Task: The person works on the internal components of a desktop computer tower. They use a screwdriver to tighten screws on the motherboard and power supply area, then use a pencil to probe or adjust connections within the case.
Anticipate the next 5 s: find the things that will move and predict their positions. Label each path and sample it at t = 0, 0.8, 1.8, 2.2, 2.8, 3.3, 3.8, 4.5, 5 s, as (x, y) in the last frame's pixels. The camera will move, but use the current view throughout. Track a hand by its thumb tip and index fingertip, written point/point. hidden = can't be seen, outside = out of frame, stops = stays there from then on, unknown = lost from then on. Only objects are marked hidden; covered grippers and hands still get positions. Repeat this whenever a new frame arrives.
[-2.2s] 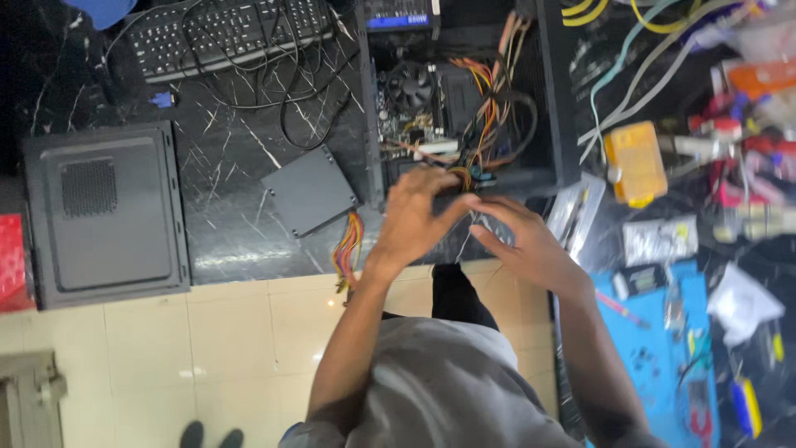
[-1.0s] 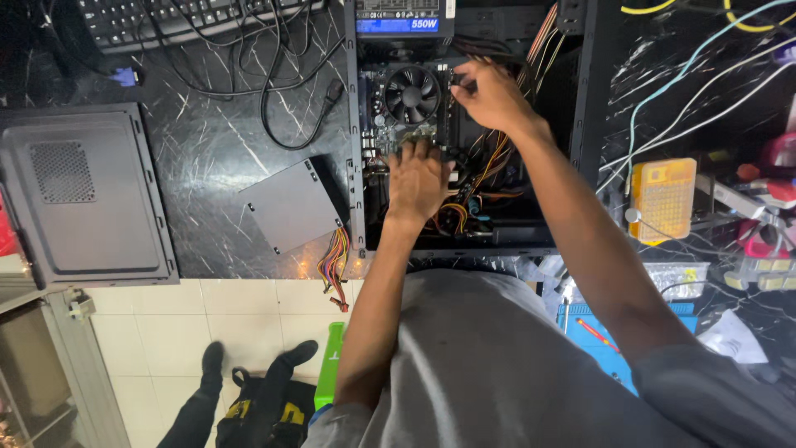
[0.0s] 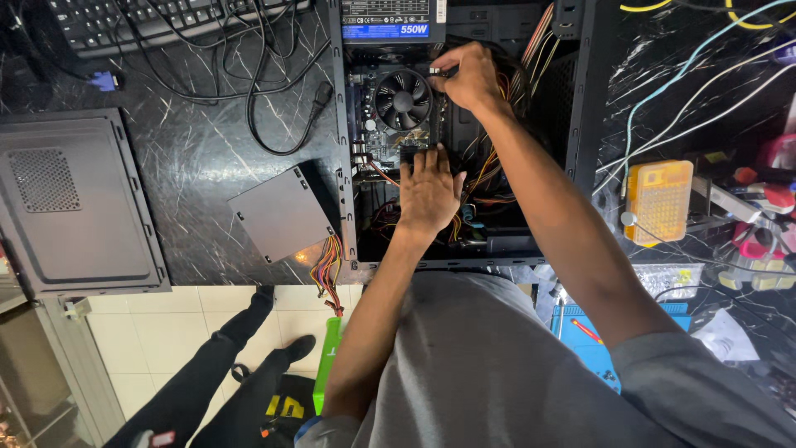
long screwdriver with orange handle: (561, 324) (561, 324) (561, 324) (561, 324) (562, 348) (545, 318) (519, 271) (464, 170) (415, 177)
left hand: (463, 173)/(439, 144) (436, 166)/(429, 155) (518, 220)/(529, 204) (601, 290)/(623, 270) (547, 337)/(556, 327) (570, 368)/(572, 338) (526, 296)/(533, 290) (316, 216)/(340, 204) (349, 194)/(344, 171)
right hand: (427, 82)/(431, 68) (463, 143)/(455, 121) (551, 228)/(563, 206) (633, 276)/(648, 265) (554, 357)/(575, 354) (571, 384)/(580, 377) (513, 322)/(537, 307) (506, 205)/(518, 187) (420, 204)/(442, 184)

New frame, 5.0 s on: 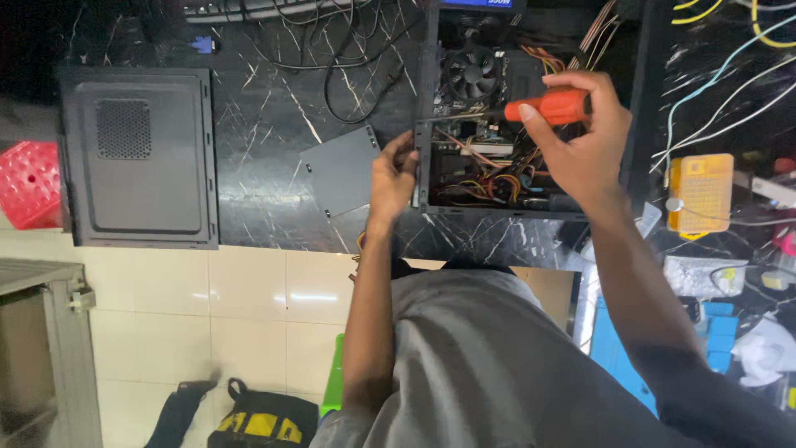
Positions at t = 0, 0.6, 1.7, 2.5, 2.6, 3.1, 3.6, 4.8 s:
long screwdriver with orange handle: (500, 113) (458, 122) (439, 131) (453, 123) (450, 120) (452, 122) (454, 120) (442, 124)
left hand: (417, 154)/(414, 133) (421, 178)/(420, 145) (419, 154)/(418, 147) (419, 154)/(420, 147) (420, 153)/(420, 143) (423, 148)/(417, 142) (416, 141)/(419, 111) (409, 213)/(412, 105)
right hand: (524, 107)/(549, 84) (532, 124)/(547, 126) (411, 161)/(438, 158) (417, 155)/(441, 153) (419, 155)/(441, 154) (421, 161)/(444, 153) (409, 158)/(436, 151) (414, 163)/(435, 158)

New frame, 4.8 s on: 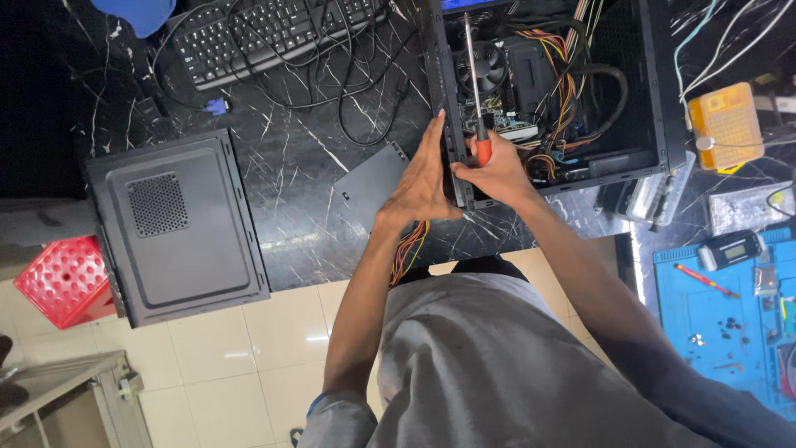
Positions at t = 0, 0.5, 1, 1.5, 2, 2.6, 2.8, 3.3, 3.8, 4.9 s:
left hand: (460, 215)/(442, 111) (461, 214)/(444, 110) (456, 214)/(428, 113) (458, 213)/(438, 113) (458, 208)/(444, 119) (457, 210)/(445, 122) (459, 209)/(443, 122) (454, 214)/(440, 120) (457, 213)/(439, 110) (438, 207)/(391, 114)
right hand: (450, 167)/(469, 157) (455, 167)/(473, 155) (455, 141)/(478, 151) (451, 157)/(476, 152) (453, 164)/(475, 155) (453, 166)/(476, 155) (452, 168)/(475, 155) (454, 165)/(478, 153) (452, 167)/(477, 155) (451, 140)/(466, 142)

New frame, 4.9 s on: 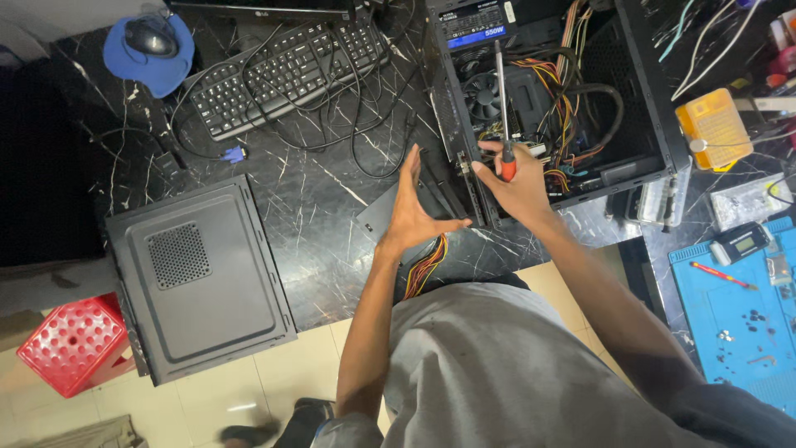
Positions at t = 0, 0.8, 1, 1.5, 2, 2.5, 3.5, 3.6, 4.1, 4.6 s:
long screwdriver with orange handle: (507, 139) (368, 203) (331, 251) (406, 200) (475, 168) (514, 140) (502, 150) (502, 150) (505, 142) (499, 146)
narrow black metal slot cover bracket: (438, 193) (351, 240) (319, 252) stops
left hand: (469, 227)/(415, 144) (347, 247)/(322, 228) (323, 255)/(314, 241) (311, 245)/(283, 245) (404, 171)/(410, 156) (461, 174)/(469, 159) stops
right hand: (472, 163)/(487, 163) (357, 247)/(359, 236) (340, 283)/(355, 275) (417, 250)/(411, 223) (496, 182)/(504, 159) (506, 138)/(509, 122) (491, 154)/(492, 141) (490, 155)/(493, 141) (503, 156)/(488, 134) (499, 156)/(482, 130)

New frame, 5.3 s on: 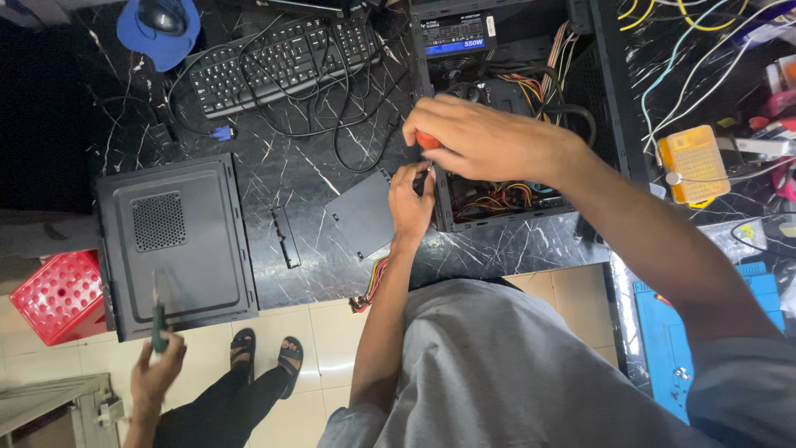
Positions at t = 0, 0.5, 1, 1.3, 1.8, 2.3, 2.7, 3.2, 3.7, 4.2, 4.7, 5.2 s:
long screwdriver with orange handle: (428, 142) (435, 131) (435, 144) (435, 137) (438, 141) (441, 144) (442, 139) (439, 136) (438, 141) (399, 121) (360, 143) (374, 140)
left hand: (431, 173)/(430, 165) (429, 176)/(430, 165) (430, 176)/(429, 164) (430, 175)/(430, 164) (431, 174)/(433, 162) (432, 175)/(433, 161) (428, 176)/(430, 164) (430, 173)/(431, 164) (429, 169)/(429, 159) (343, 178)/(342, 172) (274, 192)/(278, 181) (279, 189)/(276, 186)
right hand: (430, 158)/(409, 136) (398, 139)/(449, 135) (438, 156)/(418, 151) (437, 146)/(416, 139) (401, 142)/(438, 119) (444, 143)/(422, 144) (429, 157)/(435, 138) (427, 133)/(420, 133) (434, 151)/(428, 143) (416, 84)/(425, 75) (386, 112)/(392, 110) (401, 116)/(412, 110)

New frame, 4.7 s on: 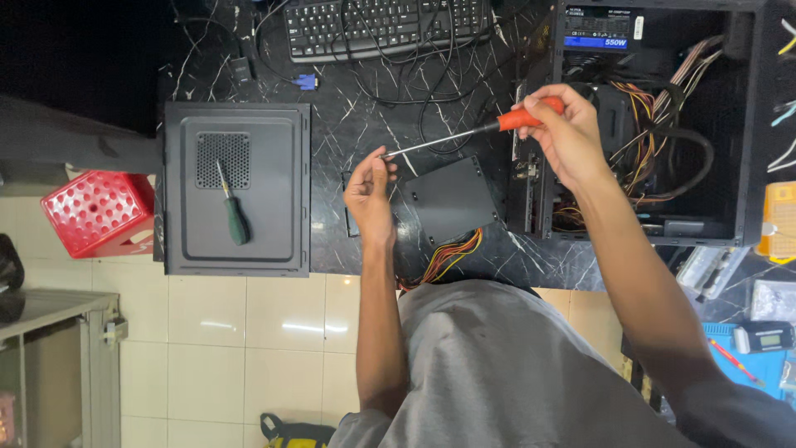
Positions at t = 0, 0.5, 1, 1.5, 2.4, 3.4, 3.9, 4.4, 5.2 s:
long screwdriver with orange handle: (485, 128) (496, 127) (511, 133) (481, 142) outside (577, 216) (469, 203) stops
left hand: (380, 160)/(383, 149) (357, 153)/(356, 150) (303, 152)/(304, 155) (311, 168)/(294, 166) (600, 152)/(602, 142) (533, 184)/(532, 174) (439, 196)/(432, 170) (486, 198)/(464, 177) (590, 195)/(600, 173)
right hand: (527, 101)/(533, 100) (539, 108)/(549, 104) (560, 121)/(568, 116) (526, 128)/(532, 124) outside (585, 250)/(592, 226) (478, 223)/(487, 215) (474, 229)/(482, 205) (629, 170)/(621, 170)

